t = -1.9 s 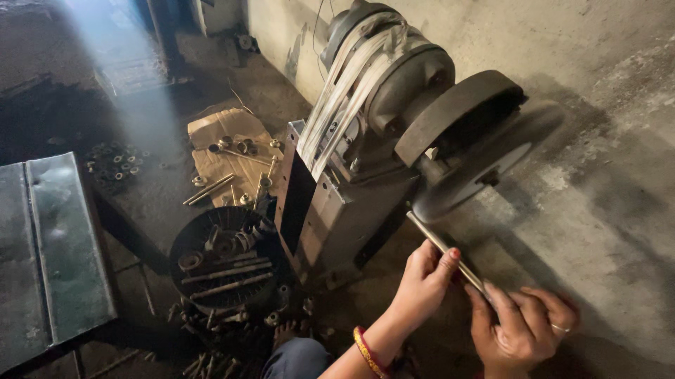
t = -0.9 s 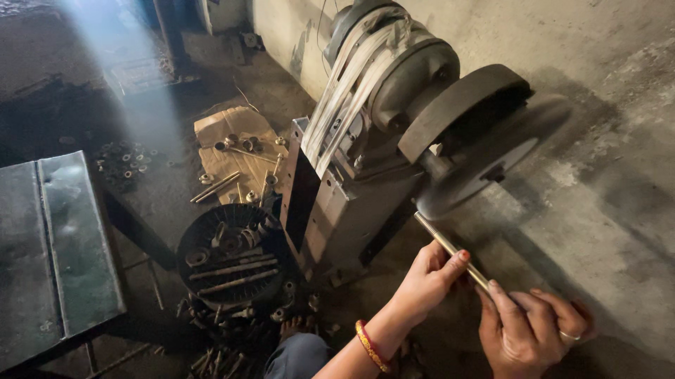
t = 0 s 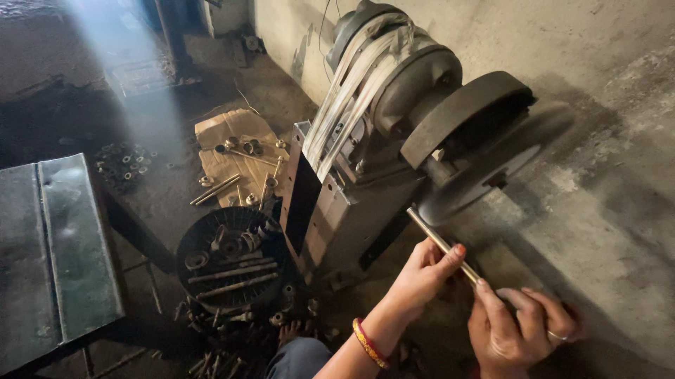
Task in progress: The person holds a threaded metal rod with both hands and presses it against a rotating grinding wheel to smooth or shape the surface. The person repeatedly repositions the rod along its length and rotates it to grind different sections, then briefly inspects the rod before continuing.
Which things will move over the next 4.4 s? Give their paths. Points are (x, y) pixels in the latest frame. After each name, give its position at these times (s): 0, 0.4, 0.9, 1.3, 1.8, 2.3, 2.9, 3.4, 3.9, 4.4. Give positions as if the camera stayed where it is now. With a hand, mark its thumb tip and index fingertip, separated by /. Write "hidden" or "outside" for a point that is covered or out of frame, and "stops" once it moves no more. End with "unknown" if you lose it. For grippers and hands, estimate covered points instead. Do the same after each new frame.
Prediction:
threaded metal rod: (455, 258) (459, 260) (461, 261) (463, 269) (462, 274) stops
left hand: (463, 248)/(464, 255) (470, 256)/(471, 261) (472, 258)/(475, 262) (475, 264)/(474, 265) (470, 266)/(471, 261) (470, 268)/(469, 262) (470, 269)/(466, 264) (472, 270)/(468, 262) (473, 271)/(463, 263) (475, 276)/(461, 265)
right hand: (480, 285)/(478, 291) (487, 297)/(484, 300) (492, 298)/(486, 301) (484, 305)/(491, 307) (477, 308)/(490, 306) (475, 302)/(491, 303) (472, 301)/(488, 300) (473, 299)/(490, 300) (473, 303)/(485, 302) (473, 308)/(488, 304)

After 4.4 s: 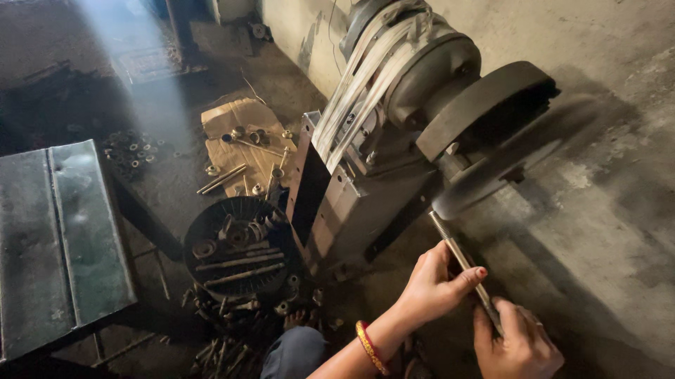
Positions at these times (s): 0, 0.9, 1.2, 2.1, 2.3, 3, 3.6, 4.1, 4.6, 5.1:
threaded metal rod: (469, 273) (461, 274) (455, 276) (443, 277) (438, 278) (379, 257) (363, 248) stops
left hand: (485, 271)/(470, 260) (478, 269)/(466, 255) (465, 258)/(450, 261) (457, 258)/(440, 261) (453, 256)/(434, 261) (401, 244)/(387, 252) (386, 234)/(375, 240) stops
right hand: (480, 303)/(496, 299) (475, 305)/(464, 313) (469, 300)/(450, 314) (449, 303)/(437, 292) (444, 299)/(432, 308) (362, 298)/(355, 280) (332, 287)/(321, 279) stops

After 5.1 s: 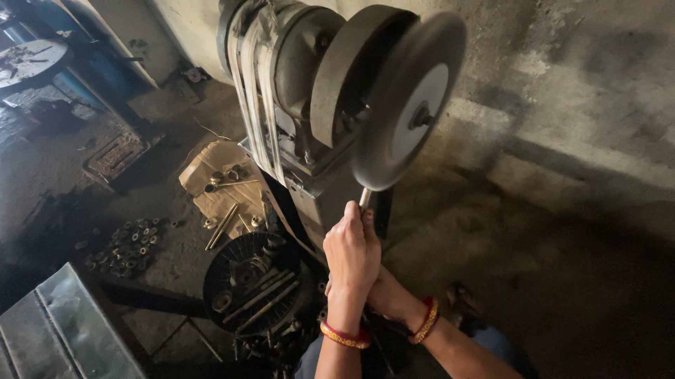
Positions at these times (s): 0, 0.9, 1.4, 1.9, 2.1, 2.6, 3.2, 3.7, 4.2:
threaded metal rod: (352, 232) (373, 232) (409, 235) (441, 199) (445, 200) (433, 202) (436, 205) (427, 202) (436, 205)
left hand: (367, 210)/(358, 221) (385, 211)/(376, 222) (396, 232)/(413, 220) (429, 194)/(446, 197) (430, 193)/(448, 199) (422, 194)/(438, 202) (422, 194)/(440, 204) (411, 192)/(431, 204) (418, 192)/(439, 208)
right hand: (341, 280)/(332, 283) (366, 278)/(360, 278) (426, 239)/(427, 226) (469, 213)/(481, 205) (469, 213)/(480, 208) (457, 216)/(471, 213) (462, 216)/(478, 221) (452, 216)/(467, 215) (461, 225)/(479, 220)

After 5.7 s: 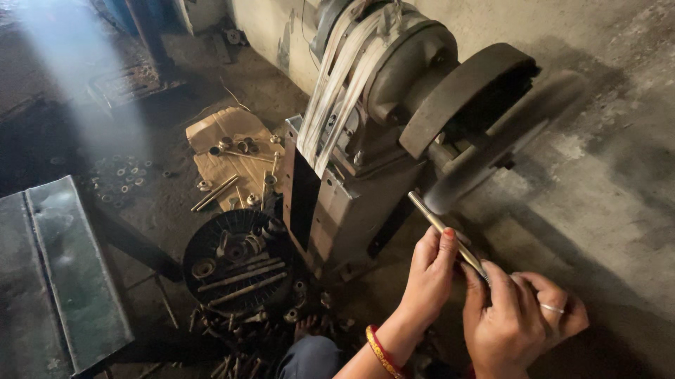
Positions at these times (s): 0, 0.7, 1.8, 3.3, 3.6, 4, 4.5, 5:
threaded metal rod: (456, 241) (458, 243) (465, 256) (458, 247) (460, 249) (465, 255) (454, 245) (455, 247)
left hand: (450, 229)/(463, 243) (453, 229)/(464, 243) (464, 241)/(468, 255) (453, 235)/(463, 247) (457, 238)/(465, 251) (463, 244)/(469, 255) (453, 236)/(463, 246) (454, 237)/(465, 248)
right hand: (469, 264)/(486, 266) (477, 266)/(489, 268) (484, 272)/(500, 280) (470, 265)/(492, 269) (473, 267)/(494, 271) (482, 272)/(499, 275) (470, 264)/(487, 267) (472, 268)/(487, 268)

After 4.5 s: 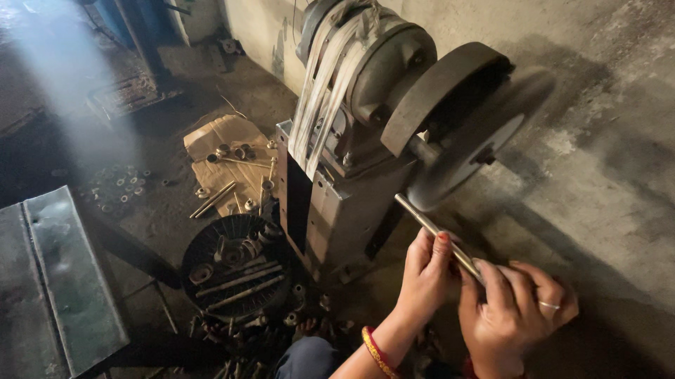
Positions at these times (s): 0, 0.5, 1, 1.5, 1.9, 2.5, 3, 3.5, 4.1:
threaded metal rod: (446, 242) (447, 244) (452, 247) (433, 246) (428, 242) (434, 240) (436, 241) (446, 248) (437, 239)
left hand: (445, 234)/(456, 243) (446, 234)/(458, 245) (451, 238)/(459, 247) (431, 241)/(441, 250) (429, 245)/(443, 247) (431, 233)/(443, 241) (437, 239)/(448, 246) (449, 247)/(457, 255) (439, 237)/(452, 245)
right hand: (463, 261)/(479, 263) (464, 264)/(480, 264) (466, 265)/(483, 268) (458, 265)/(469, 270) (448, 272)/(466, 275) (452, 263)/(467, 263) (456, 270)/(475, 271) (466, 282)/(490, 280) (456, 269)/(475, 264)

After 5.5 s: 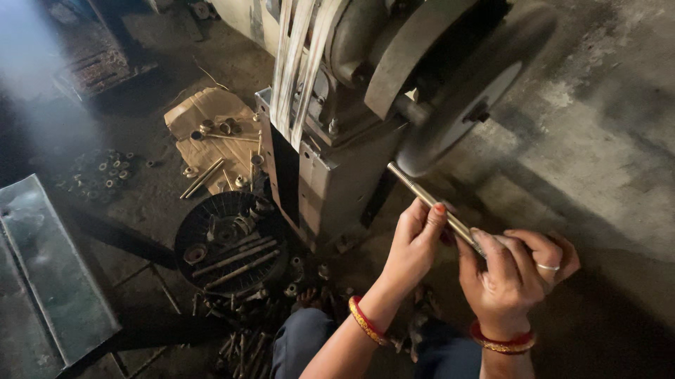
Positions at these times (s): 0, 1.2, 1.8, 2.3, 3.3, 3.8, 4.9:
threaded metal rod: (441, 212) (431, 202) (442, 213) (434, 206) (433, 203) (440, 209) (429, 197)
left hand: (442, 204)/(451, 213) (433, 197)/(442, 205) (447, 208)/(451, 217) (436, 197)/(441, 208) (438, 197)/(444, 203) (446, 205)/(449, 213) (436, 194)/(441, 201)
right hand: (459, 232)/(475, 234) (446, 227)/(467, 224) (458, 238)/(478, 233) (456, 226)/(470, 225) (448, 226)/(465, 224) (455, 235)/(473, 229) (445, 222)/(464, 217)

